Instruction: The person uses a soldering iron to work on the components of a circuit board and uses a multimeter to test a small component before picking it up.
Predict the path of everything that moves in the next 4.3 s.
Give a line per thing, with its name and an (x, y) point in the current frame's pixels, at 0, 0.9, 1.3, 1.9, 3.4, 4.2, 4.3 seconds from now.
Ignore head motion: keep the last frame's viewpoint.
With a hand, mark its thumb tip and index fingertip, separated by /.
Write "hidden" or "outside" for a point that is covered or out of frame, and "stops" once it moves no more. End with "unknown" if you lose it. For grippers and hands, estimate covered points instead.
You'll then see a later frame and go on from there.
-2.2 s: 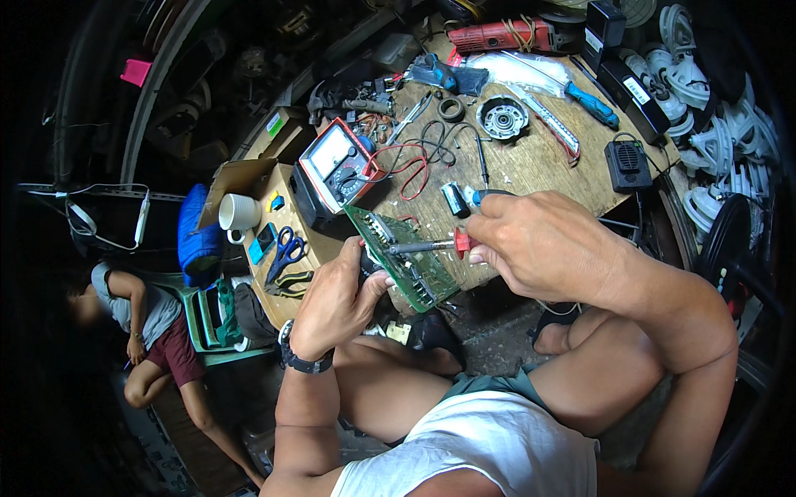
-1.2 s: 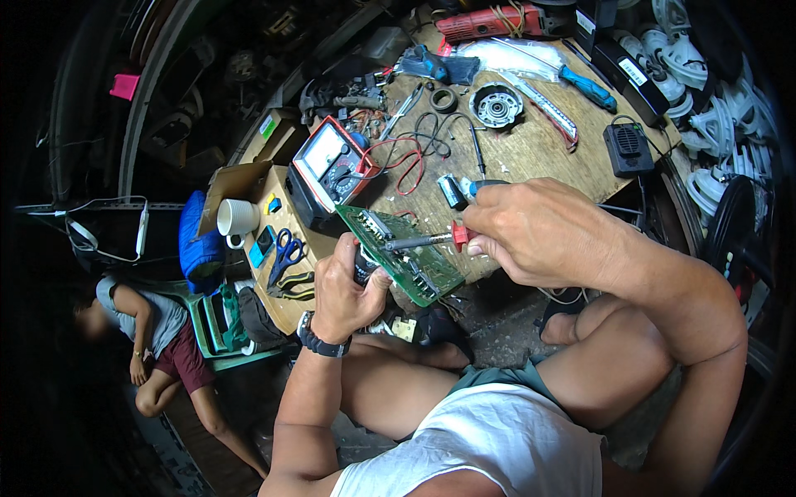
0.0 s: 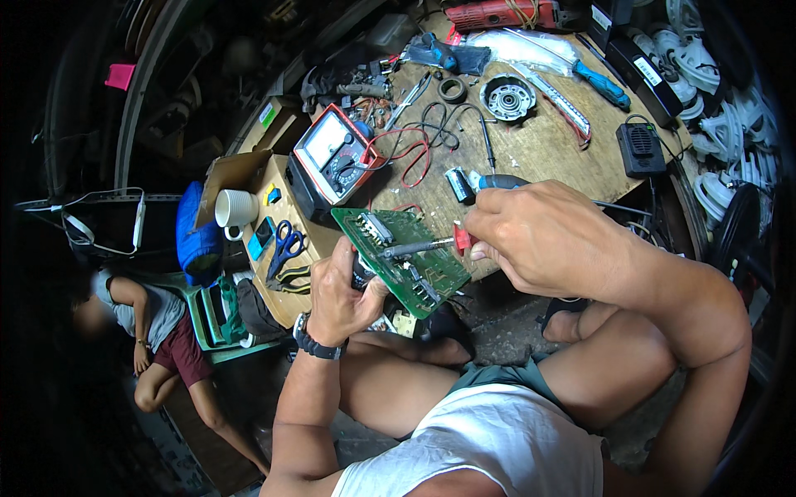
red-handled soldering iron: (461, 239) (474, 231) (480, 220) (482, 217) (586, 94) (587, 127) (587, 128)
green circuit board: (402, 260) (407, 243) (416, 241) (415, 238) (396, 274) (383, 272) (383, 272)
black cylindrical capacitor: (362, 272) (381, 257) (392, 249) (390, 245) (356, 292) (346, 307) (345, 308)
left hand: (397, 270)/(370, 233) (406, 261)/(378, 235) (420, 252)/(382, 234) (424, 253)/(384, 233) (375, 305)/(378, 267) (340, 292)/(356, 269) (339, 291)/(355, 268)
right hand: (491, 245)/(489, 235) (493, 240)/(500, 227) (497, 234)/(506, 218) (502, 230)/(507, 215) (589, 113)/(593, 110) (596, 146)/(599, 131) (594, 147)/(597, 133)

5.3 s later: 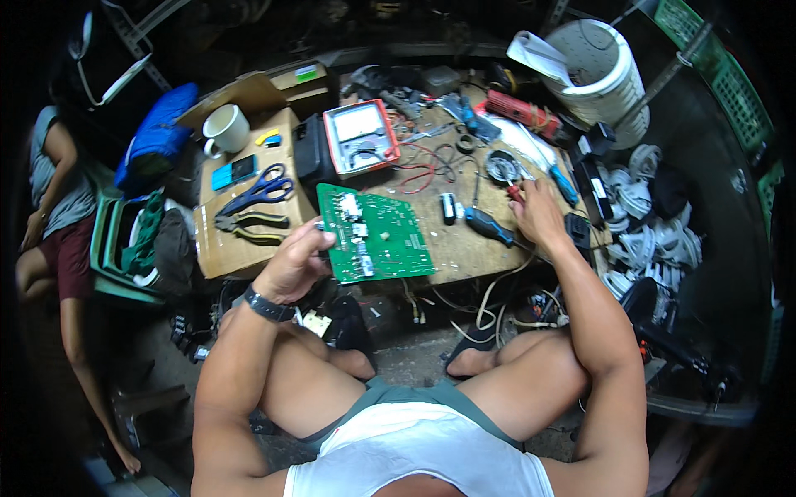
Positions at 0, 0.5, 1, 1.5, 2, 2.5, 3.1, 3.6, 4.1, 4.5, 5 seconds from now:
green circuit board: (376, 236) (368, 227) (385, 238) (425, 281) (433, 263) (433, 267) (433, 263) stops
black cylindrical capacitor: hidden hidden (328, 244) (370, 218) (394, 224) (368, 216) (379, 217) stops
red multimeter probe: (388, 216) (388, 216) (388, 216) (388, 216) (388, 216) (388, 216) (388, 216) (377, 222) (380, 209) (360, 193) (345, 181)
left hand: (329, 236)/(347, 220) (321, 226)/(349, 218) (333, 225)/(350, 226) (377, 232)/(373, 201) (399, 241)/(392, 212) (372, 227)/(369, 206) (381, 250)/(362, 209) (375, 247)/(366, 224) (370, 216)/(374, 208) (362, 198)/(373, 194) (342, 205)/(344, 188)
right hand: (508, 207)/(520, 186) (418, 273)/(409, 237) (438, 247)/(433, 244) (466, 269)/(458, 271) (462, 275)/(467, 239) (478, 278)/(475, 247) (482, 268)/(471, 243) (471, 282)/(468, 240) (472, 285)/(469, 237) (468, 286)/(463, 231) (452, 297)/(446, 268)

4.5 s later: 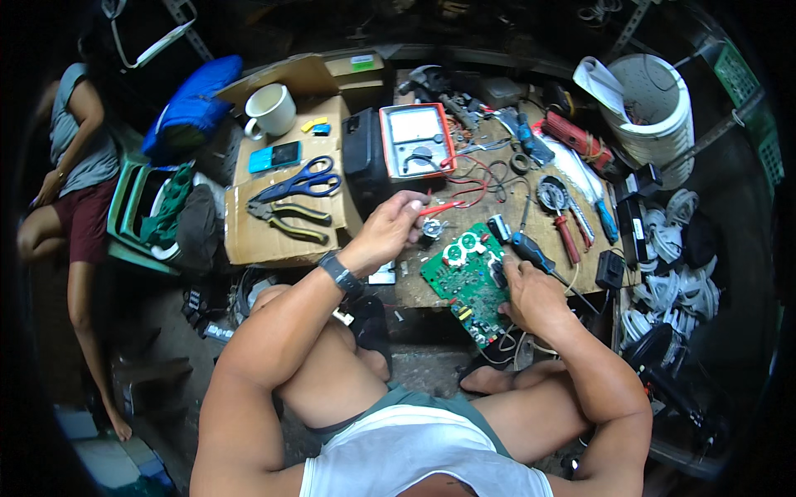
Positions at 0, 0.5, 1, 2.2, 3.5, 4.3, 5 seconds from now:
black cylindrical capacitor: (499, 229) (499, 229) (501, 226) (491, 206) stops
red multimeter probe: (435, 209) (417, 193) (419, 199) (418, 180) (405, 212) stops
black multimeter probe: (525, 212) (525, 212) (525, 212) (530, 208) (477, 226) (478, 233) (479, 235)
left hand: (421, 206)/(431, 203) (400, 209)/(401, 191) (410, 212)/(411, 204) (416, 199)/(414, 191) (415, 221)/(411, 218) stops
right hand: (507, 310)/(512, 255) (493, 321)/(492, 291) (505, 235)/(509, 221) (526, 217)/(539, 214) (453, 225)/(462, 221) (457, 232)/(464, 228) (456, 233)/(463, 230)

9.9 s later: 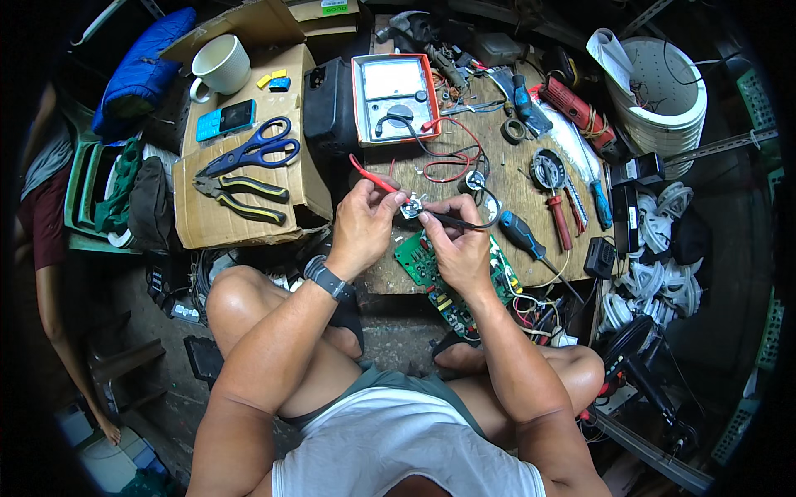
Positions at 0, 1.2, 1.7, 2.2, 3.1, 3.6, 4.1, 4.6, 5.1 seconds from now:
red multimeter probe: (381, 184) (381, 185) (380, 184) (381, 184) (382, 183) (382, 185) (385, 185) (389, 186) (397, 188)

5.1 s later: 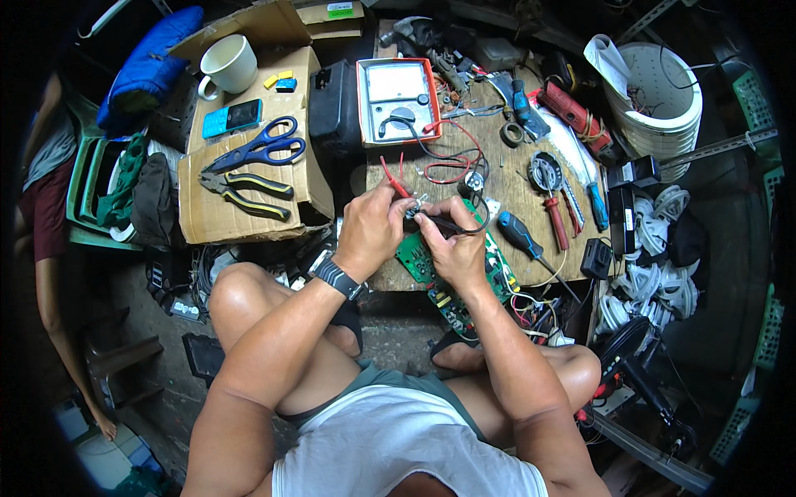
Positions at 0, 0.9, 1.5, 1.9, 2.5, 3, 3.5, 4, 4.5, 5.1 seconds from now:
red multimeter probe: (398, 188) (375, 190) (376, 193) (380, 194) (383, 195) (384, 197) (381, 192) stops
black multimeter probe: (445, 224) (452, 213) (450, 214) (451, 219) (446, 214) (446, 215) (453, 212) stops

